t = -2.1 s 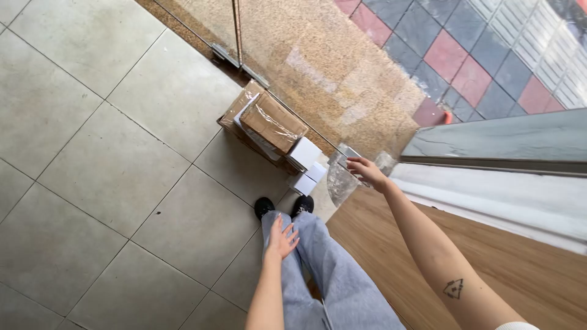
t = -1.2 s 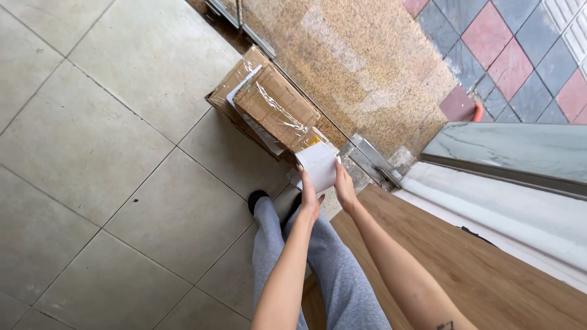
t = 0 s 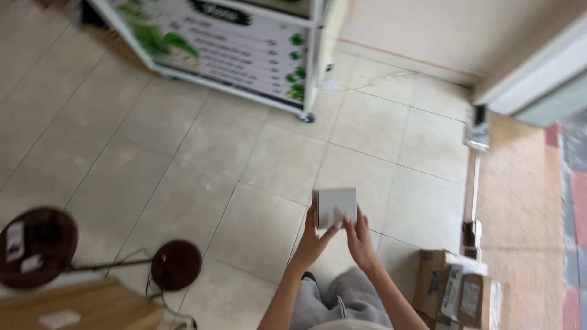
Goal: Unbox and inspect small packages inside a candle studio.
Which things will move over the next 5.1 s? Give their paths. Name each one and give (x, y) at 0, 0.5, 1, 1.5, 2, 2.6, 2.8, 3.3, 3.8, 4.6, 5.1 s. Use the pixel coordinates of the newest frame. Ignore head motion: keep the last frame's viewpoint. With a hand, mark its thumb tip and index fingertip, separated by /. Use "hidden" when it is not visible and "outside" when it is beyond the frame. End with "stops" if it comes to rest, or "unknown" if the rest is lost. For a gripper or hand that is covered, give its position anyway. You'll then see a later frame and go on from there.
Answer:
small white cardboard box: (335, 208) (178, 113) (34, 66) outside outside outside outside outside outside outside outside
left hand: (337, 224)/(315, 197) (180, 124)/(173, 125) (60, 87)/(46, 97) outside outside outside outside outside outside outside outside
right hand: (346, 220)/(356, 203) (211, 141)/(187, 88) (63, 73)/(26, 43) outside outside outside outside outside outside outside outside

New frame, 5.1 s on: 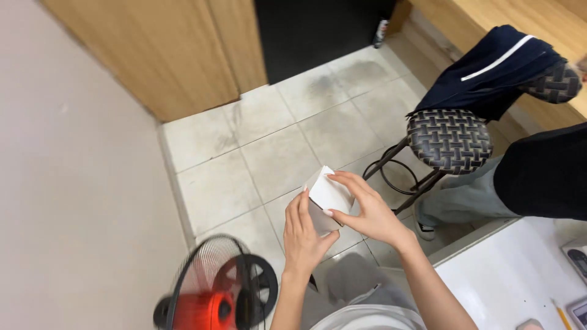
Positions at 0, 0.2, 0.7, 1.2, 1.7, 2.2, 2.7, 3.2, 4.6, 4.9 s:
small white cardboard box: (328, 200) (328, 140) (346, 18) outside outside outside outside outside outside (518, 3)
left hand: (333, 230)/(303, 190) (329, 171)/(306, 126) (345, 52)/(342, 11) outside outside outside outside (499, 10)/outside (497, 10)/outside (494, 12)/outside
right hand: (328, 213)/(329, 175) (330, 147)/(331, 120) (348, 23)/outside outside outside outside outside/(521, 3) outside outside (542, 6)/(550, 14)

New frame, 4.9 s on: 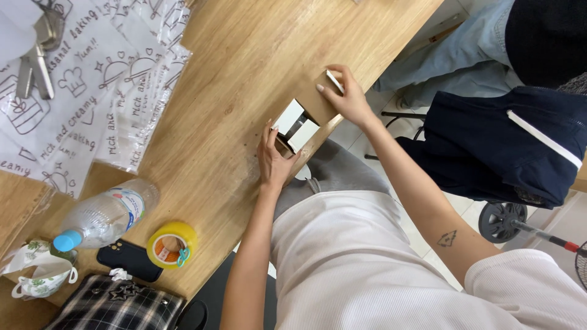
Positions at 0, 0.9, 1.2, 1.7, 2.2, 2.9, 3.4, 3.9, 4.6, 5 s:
small white cardboard box: (295, 125) (295, 127) (298, 128) (298, 127) (300, 126) (298, 130) (277, 114) (323, 69) stops
leaf-print gift with green ribbon: hidden (294, 127) (294, 127) (294, 127) (294, 127) (291, 133) (306, 103) (315, 122) (312, 109) (316, 111)
bubble wrap pouch: hidden (294, 127) (294, 127) (294, 127) (294, 127) (291, 133) (306, 103) (316, 121) (310, 106) (319, 109)
left hand: (300, 150)/(274, 128) (297, 153)/(266, 111) (304, 153)/(267, 112) (310, 167)/(270, 112) (313, 153)/(274, 109) (310, 154)/(276, 110) (294, 139)/(253, 98) (285, 126)/(276, 90) (318, 126)/(281, 104) (285, 113)/(279, 84)
right hand: (318, 90)/(326, 69) (305, 128)/(308, 125) (319, 151)/(317, 124) (316, 152)/(317, 139) (314, 149)/(314, 126) (302, 140)/(293, 119) (328, 106)/(329, 84) (347, 126)/(337, 90) (333, 122)/(343, 105) (353, 107)/(348, 114)

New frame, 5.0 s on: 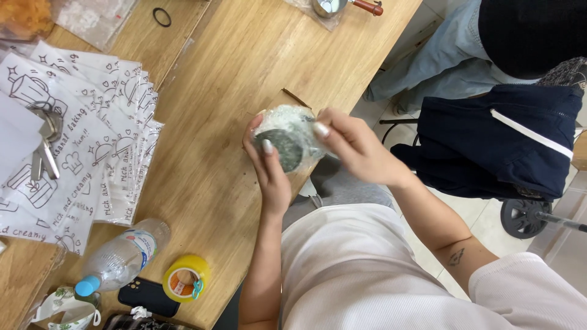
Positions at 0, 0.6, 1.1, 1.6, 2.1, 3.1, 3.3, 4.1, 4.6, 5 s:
leaf-print gift with green ribbon: (285, 139) (289, 144) (283, 141) (279, 137) (282, 141) (296, 146) (291, 145) (298, 128) (304, 130) (310, 133)
bubble wrap pouch: (287, 138) (294, 139) (283, 136) (284, 134) (285, 138) (297, 142) (291, 143) (297, 125) (301, 127) (309, 130)
left hand: (263, 142)/(256, 117) (258, 141)/(267, 114) (287, 153)/(256, 126) (283, 147)/(254, 126) (274, 148)/(257, 127) (268, 141)/(276, 153) (259, 137)/(270, 139) (285, 133)/(275, 110) (287, 127)/(273, 117) (299, 132)/(288, 134)
right hand: (321, 131)/(319, 137) (376, 59)/(363, 79) (310, 124)/(314, 130) (324, 121)/(310, 114) (311, 139)/(311, 116) (310, 147)/(313, 143) (314, 151)/(321, 151) (326, 132)/(328, 120) (320, 122)/(334, 113) (325, 120)/(328, 115)

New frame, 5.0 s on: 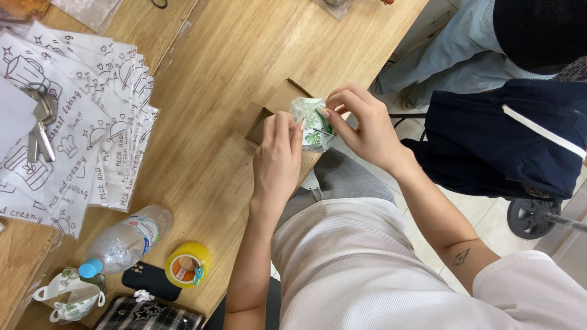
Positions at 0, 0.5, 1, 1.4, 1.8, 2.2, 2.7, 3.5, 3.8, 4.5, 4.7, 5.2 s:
leaf-print gift with green ribbon: (312, 126) (311, 128) (309, 134) (308, 140) (308, 144) (307, 135) (315, 144) (311, 134) (309, 131) (314, 135) (313, 130) (258, 135)
bubble wrap pouch: (311, 123) (311, 126) (311, 129) (308, 137) (308, 141) (302, 133) (313, 139) (311, 130) (309, 128) (309, 129) (308, 125) (255, 135)
strip of clear tape: hidden hidden hidden hidden hidden hidden hidden hidden hidden (325, 117) (333, 105) (335, 71)
left hand: (301, 125)/(289, 126) (289, 123)/(287, 112) (294, 113)/(291, 105) (300, 123)/(291, 115) (296, 139)/(289, 143) (304, 138)/(290, 133) (297, 144)/(306, 133) (293, 125)/(286, 122) (301, 121)/(281, 117) (301, 129)/(292, 144) (297, 130)/(287, 147) (217, 124)/(226, 129)
right hand: (327, 113)/(330, 108) (330, 105)/(327, 113) (318, 116)/(325, 95) (324, 120)/(317, 109) (336, 121)/(331, 116) (333, 119)/(327, 114) (338, 131)/(345, 130) (342, 102)/(344, 109) (331, 103)/(334, 106) (340, 99)/(346, 102) (347, 92)/(350, 95) (356, 63)/(349, 69)

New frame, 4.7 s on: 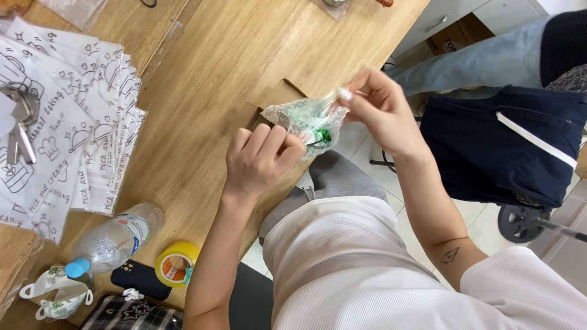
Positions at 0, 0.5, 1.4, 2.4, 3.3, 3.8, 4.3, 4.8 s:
small white cardboard box: (268, 110) (268, 110) (268, 110) (268, 110) (268, 110) (241, 186) (264, 134) (264, 134)
leaf-print gift with green ribbon: (309, 131) (254, 134) (283, 133) (300, 149) (226, 194) stops
bubble wrap pouch: (305, 126) (250, 135) (273, 137) (296, 158) (267, 115) (274, 134) (254, 142) (268, 124)
strip of clear tape: (330, 106) (333, 72) (321, 58) (281, 77) (276, 64) (293, 100) (309, 99) (328, 77)
left hand: (293, 130)/(283, 147) (212, 122)/(221, 127) (263, 146)/(234, 147) (289, 170)/(286, 173) (223, 199)/(221, 199) (284, 179)/(261, 157) (236, 163)/(223, 147) (266, 144)/(264, 140)
right hand: (344, 94)/(347, 97) (354, 65)/(347, 70) (335, 88)/(293, 84) (294, 92)/(295, 86) (290, 62)/(278, 83) (309, 104)/(288, 112) (327, 107)/(321, 114) (346, 84)/(339, 91)

